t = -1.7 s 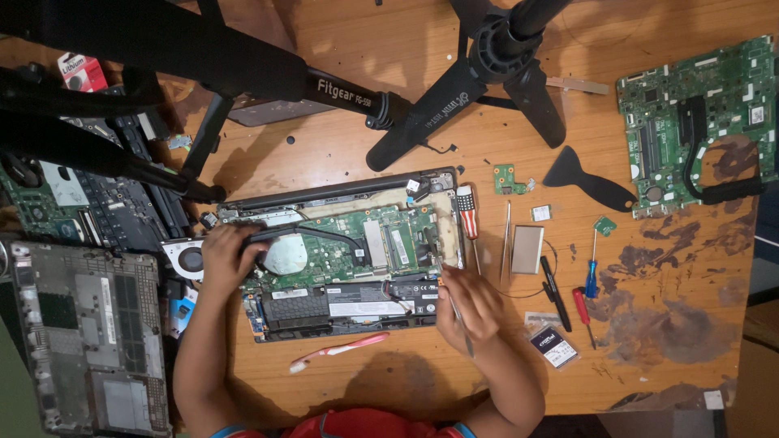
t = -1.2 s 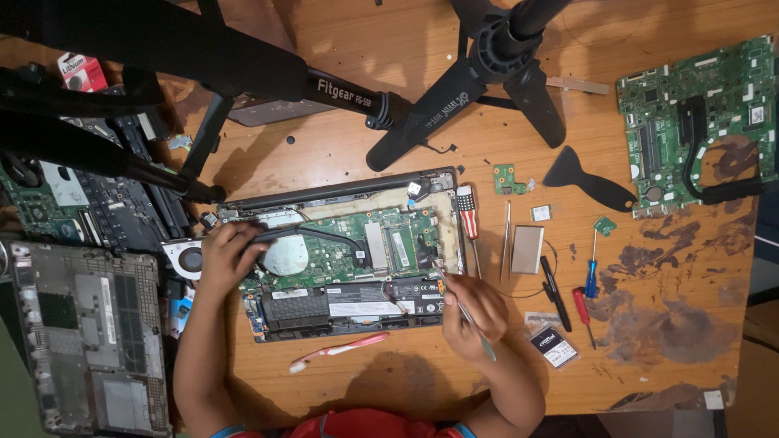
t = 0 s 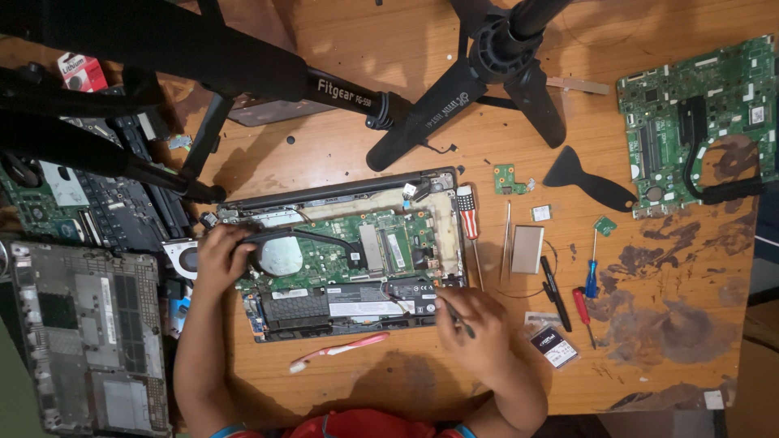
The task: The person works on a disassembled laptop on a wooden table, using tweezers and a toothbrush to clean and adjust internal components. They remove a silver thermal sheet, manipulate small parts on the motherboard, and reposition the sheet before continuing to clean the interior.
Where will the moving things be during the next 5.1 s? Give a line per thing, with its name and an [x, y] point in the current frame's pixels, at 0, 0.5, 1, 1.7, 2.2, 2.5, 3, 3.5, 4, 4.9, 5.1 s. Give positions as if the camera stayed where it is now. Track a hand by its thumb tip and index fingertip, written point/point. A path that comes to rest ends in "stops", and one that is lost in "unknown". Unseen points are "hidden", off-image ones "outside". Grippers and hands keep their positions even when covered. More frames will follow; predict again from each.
metal tweezers: [455, 314] [446, 323] [443, 323] [407, 319] [404, 318] [403, 317] [373, 309] stops
right hand: [442, 300]/[441, 294] [442, 310]/[443, 293] [438, 307]/[439, 298] [411, 313]/[405, 299] [407, 312]/[399, 298] [402, 310]/[400, 300] [381, 315]/[362, 300] [374, 314]/[359, 302] [376, 323]/[359, 304] [376, 311]/[362, 298] [375, 311]/[362, 299]

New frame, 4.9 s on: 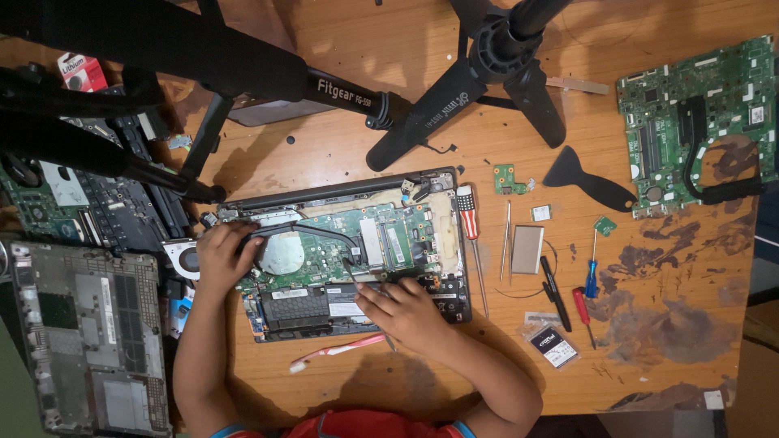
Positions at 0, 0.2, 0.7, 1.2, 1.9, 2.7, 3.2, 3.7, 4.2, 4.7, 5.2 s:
right hand: [377, 311]/[363, 298] [376, 310]/[363, 298] [374, 323]/[356, 304] [366, 313]/[352, 303] [365, 309]/[352, 300] [361, 311]/[350, 302] stops

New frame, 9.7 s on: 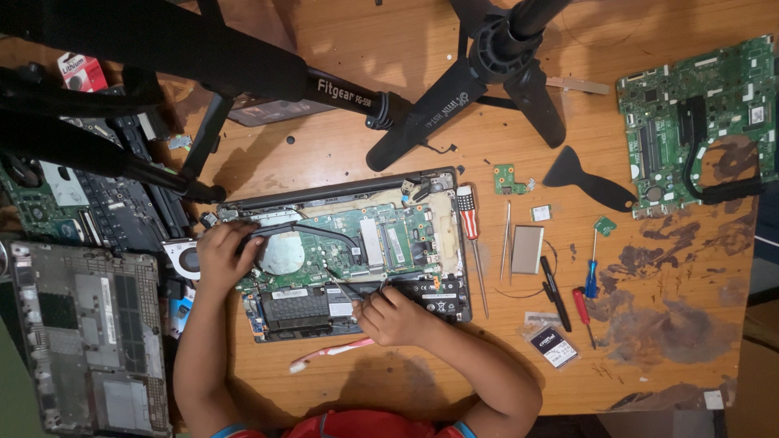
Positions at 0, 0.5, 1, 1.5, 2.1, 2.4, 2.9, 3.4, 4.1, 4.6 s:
metal tweezers: [358, 304] [353, 309] [305, 325] [291, 318] [289, 318] [291, 318] [295, 322] [296, 323] [294, 319] [294, 317]
right hand: [360, 310]/[363, 303] [357, 315]/[359, 307] [306, 333]/[305, 322] [296, 333]/[289, 322] [301, 336]/[289, 322] [304, 333]/[289, 318] [302, 336]/[294, 321] [302, 335]/[296, 321] [300, 333]/[292, 319] [301, 332]/[292, 316]

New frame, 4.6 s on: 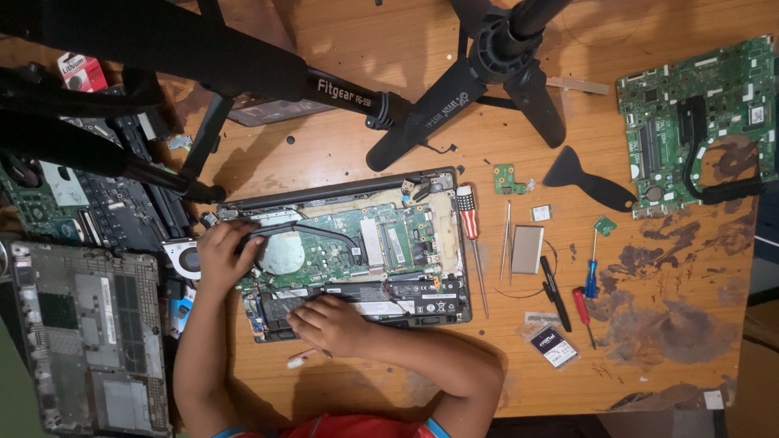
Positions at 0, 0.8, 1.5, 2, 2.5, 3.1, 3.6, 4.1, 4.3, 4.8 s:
right hand: [300, 332]/[291, 315] [296, 333]/[293, 317] [299, 341]/[297, 331] [295, 335]/[286, 324] [291, 336]/[287, 325] [294, 339]/[277, 321] [294, 337]/[279, 322] [294, 340]/[281, 322] [293, 341]/[280, 322] [300, 333]/[296, 316]

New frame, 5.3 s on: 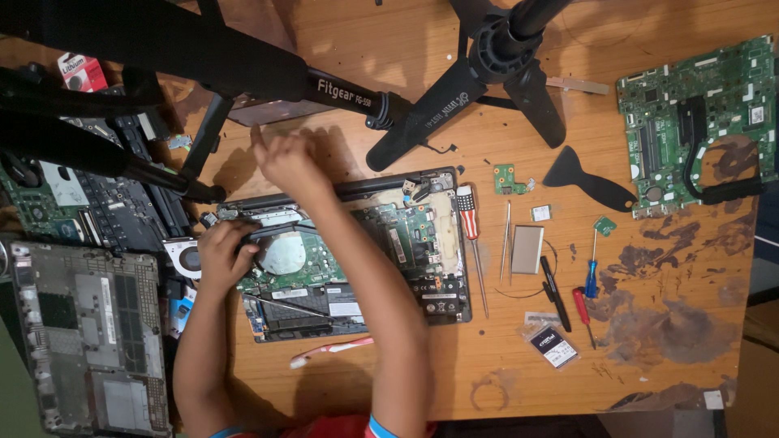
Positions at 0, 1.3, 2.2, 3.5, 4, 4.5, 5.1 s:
right hand: [275, 147]/[260, 120] [298, 314]/[296, 291] [309, 322]/[313, 315] [314, 320]/[301, 307] [312, 321]/[296, 307] [311, 320]/[296, 304] [302, 334]/[296, 303]

